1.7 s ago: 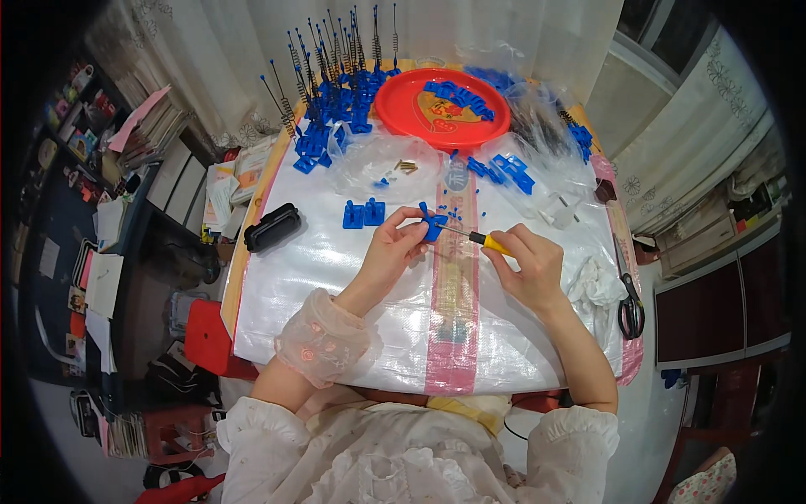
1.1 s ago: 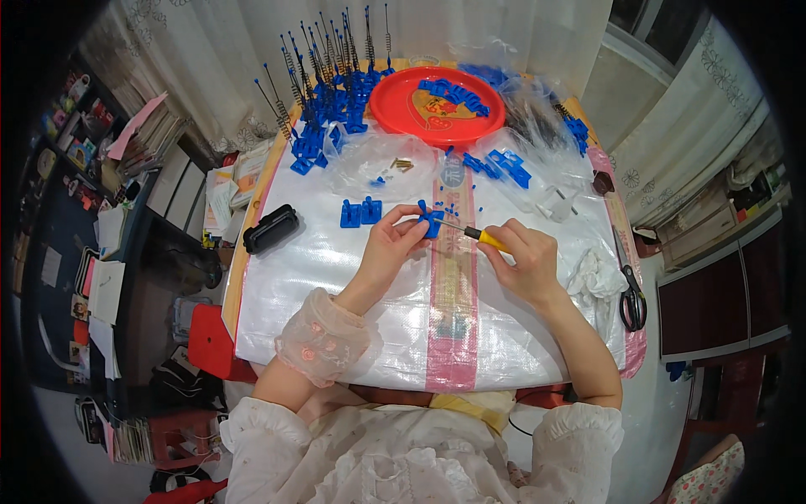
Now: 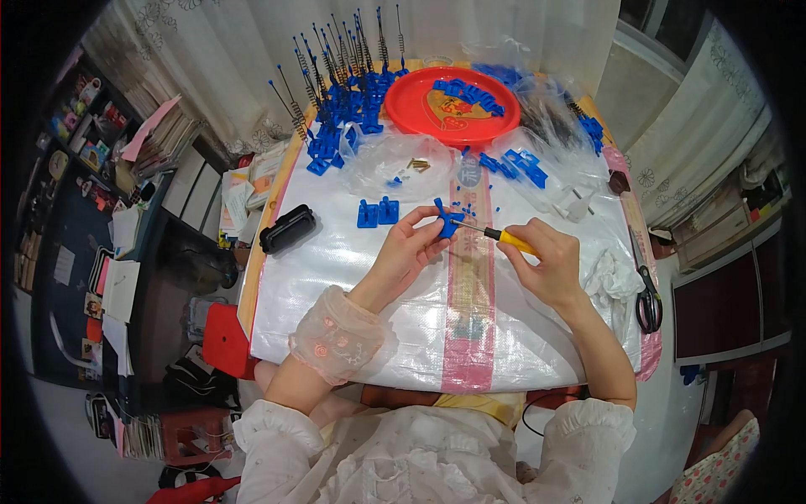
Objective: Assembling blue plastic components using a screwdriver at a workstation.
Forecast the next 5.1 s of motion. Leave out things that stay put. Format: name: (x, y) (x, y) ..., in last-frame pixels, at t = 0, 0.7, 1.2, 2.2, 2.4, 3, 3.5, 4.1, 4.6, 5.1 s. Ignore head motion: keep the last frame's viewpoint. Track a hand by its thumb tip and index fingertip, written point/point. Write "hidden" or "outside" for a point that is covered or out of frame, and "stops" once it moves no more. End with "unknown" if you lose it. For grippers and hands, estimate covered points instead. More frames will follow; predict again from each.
yellow-handled screwdriver: (497, 236) (500, 241) (497, 243) (494, 245) (492, 243) (491, 239) (509, 221) (510, 222) (495, 235) (494, 237)
left hand: (439, 221)/(444, 211) (446, 232)/(447, 223) (448, 233)/(449, 224) (452, 237)/(452, 224) (448, 234)/(440, 214) (444, 235)/(435, 223) (442, 230)/(441, 223) (444, 227)/(453, 218) (433, 217)/(443, 211) (442, 222)/(441, 205)
right hand: (505, 245)/(512, 235) (505, 245)/(509, 243) (504, 236)/(505, 245) (500, 247)/(503, 256) (498, 247)/(500, 255) (496, 243)/(500, 237) (507, 228)/(506, 230) (509, 232)/(516, 216) (500, 245)/(505, 229) (501, 248)/(504, 233)

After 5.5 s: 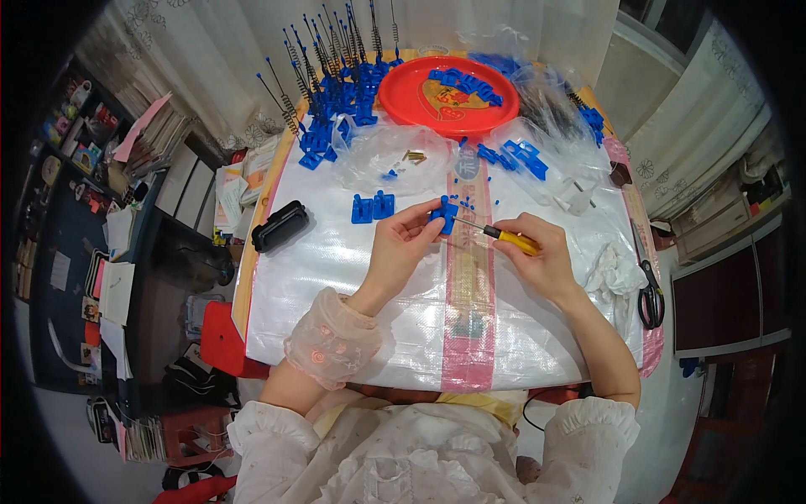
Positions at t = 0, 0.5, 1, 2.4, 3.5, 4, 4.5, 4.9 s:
yellow-handled screwdriver: (495, 233) (489, 237) (494, 240) (496, 245) (497, 248) (493, 247) (509, 220) (495, 240)
blue plastic component: (445, 215) (447, 226) (446, 227) (447, 233) (448, 231) (447, 231) (444, 217) (463, 235)
left hand: (442, 222)/(442, 202) (442, 230)/(447, 218) (442, 231)/(448, 219) (445, 237)/(449, 225) (448, 236)/(452, 225) (445, 232)/(449, 221) (437, 225)/(443, 210) (460, 246)/(455, 226)
right hand: (499, 245)/(500, 228) (507, 249)/(501, 236) (500, 246)/(496, 237) (499, 253)/(502, 242) (501, 242)/(501, 250) (498, 243)/(499, 251) (516, 219)/(506, 234) (479, 253)/(480, 234)

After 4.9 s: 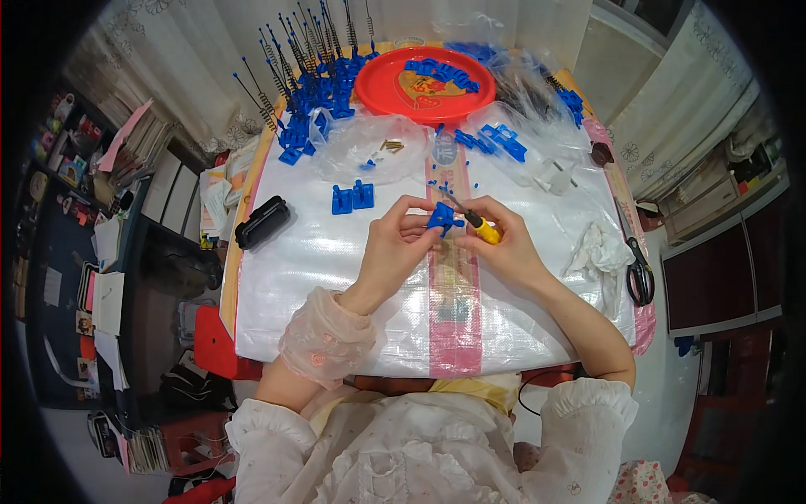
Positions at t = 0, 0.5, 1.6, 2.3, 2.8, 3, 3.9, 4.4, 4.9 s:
yellow-handled screwdriver: (476, 222) (521, 184) (502, 193) (479, 204) (472, 211) (469, 213) (469, 216) (469, 218) (465, 225)
blue plastic component: (443, 218) (480, 192) (468, 227) (410, 220) (417, 218) (428, 215) (422, 198) (424, 197) (422, 205)
left hand: (441, 230)/(435, 210) (426, 211)/(433, 204) (340, 169)/(362, 155) (425, 234)/(423, 215) (425, 216)/(428, 204) (426, 217)/(432, 196) (414, 205)/(422, 186) (414, 205)/(415, 190) (417, 211)/(418, 196)
right hand: (460, 235)/(460, 216) (503, 190)/(497, 195) (486, 209)/(481, 208) (470, 227)/(470, 212) (469, 223)/(467, 218) (469, 224)/(464, 219) (468, 226)/(467, 215) (475, 230)/(474, 210) (470, 238)/(468, 218)

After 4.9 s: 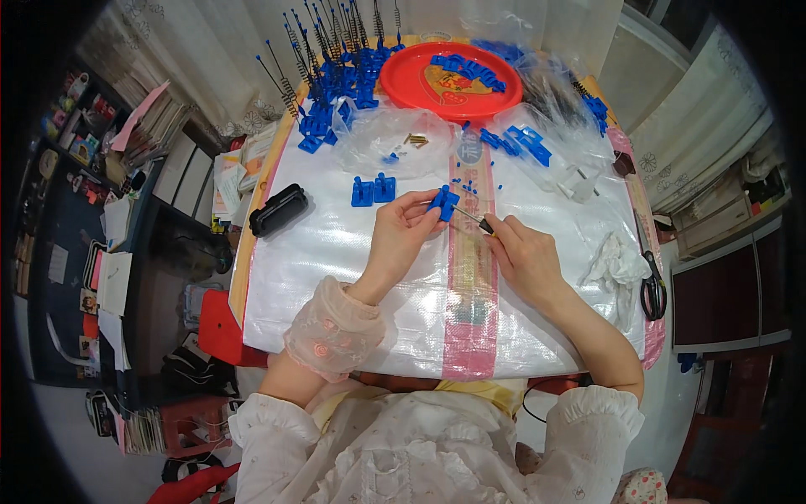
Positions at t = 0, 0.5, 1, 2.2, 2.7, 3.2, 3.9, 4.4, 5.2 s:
yellow-handled screwdriver: (487, 227) (485, 231) (485, 233) (495, 225) (512, 215) (496, 237) (495, 217) (497, 218) (513, 195)
blue plastic component: (445, 203) (444, 204) (445, 208) (448, 200) (476, 227) (474, 245) (417, 195) (422, 195) (454, 193)
left hand: (439, 210)/(441, 194) (440, 212)/(443, 196) (439, 214)/(444, 198) (438, 207)/(439, 188) (470, 238)/(475, 205) (479, 255)/(485, 236) (421, 206)/(420, 187) (424, 208)/(422, 185) (443, 205)/(444, 190)
right hand: (491, 240)/(491, 219) (487, 240)/(479, 237) (484, 241)/(475, 235) (494, 230)/(488, 233) (490, 231)/(491, 223) (485, 246)/(485, 232) (488, 230)/(488, 215) (488, 230)/(488, 219) (529, 194)/(511, 196)

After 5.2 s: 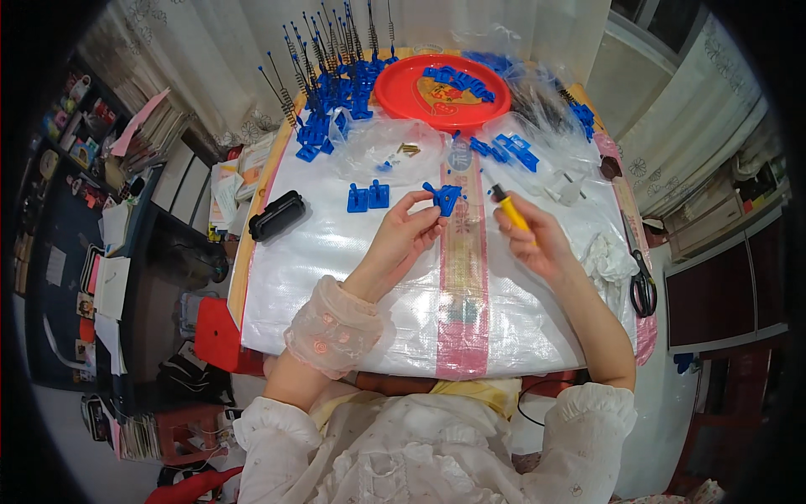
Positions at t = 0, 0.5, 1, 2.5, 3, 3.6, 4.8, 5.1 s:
yellow-handled screwdriver: (501, 198) (483, 220) (480, 223) (484, 221) (487, 220) (486, 220) (487, 229) (489, 220)
right hand: (516, 197)/(499, 200) (496, 219)/(485, 217) (494, 217)/(484, 216) (499, 214)/(494, 224) (501, 217)/(496, 222) (492, 225)/(491, 216) (495, 240)/(497, 235) (503, 233)/(499, 223)

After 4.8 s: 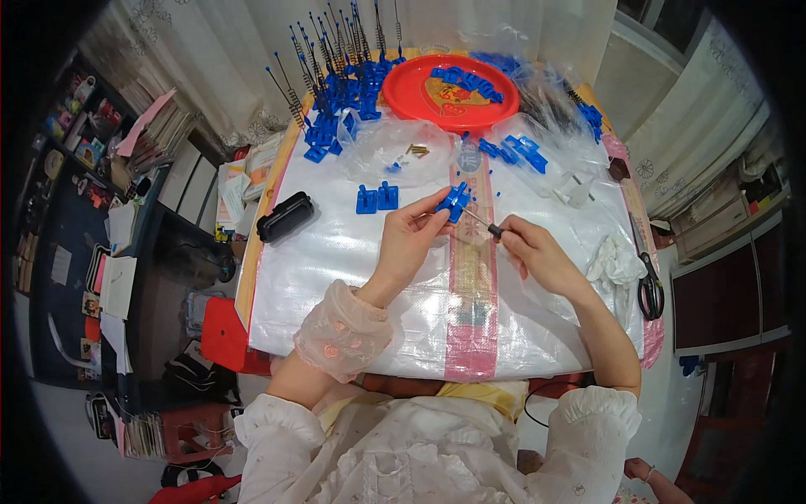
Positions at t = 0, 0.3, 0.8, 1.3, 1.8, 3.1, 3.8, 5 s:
yellow-handled screwdriver: (496, 232) (499, 223) (496, 239) (497, 224) (590, 175) (515, 215) (495, 229) (497, 233)
right hand: (504, 243)/(506, 238) (513, 236)/(509, 226) (499, 236)/(492, 243) (511, 230)/(511, 218) (567, 235)/(496, 186) (517, 233)/(506, 216) (505, 243)/(503, 222) (515, 231)/(497, 233)

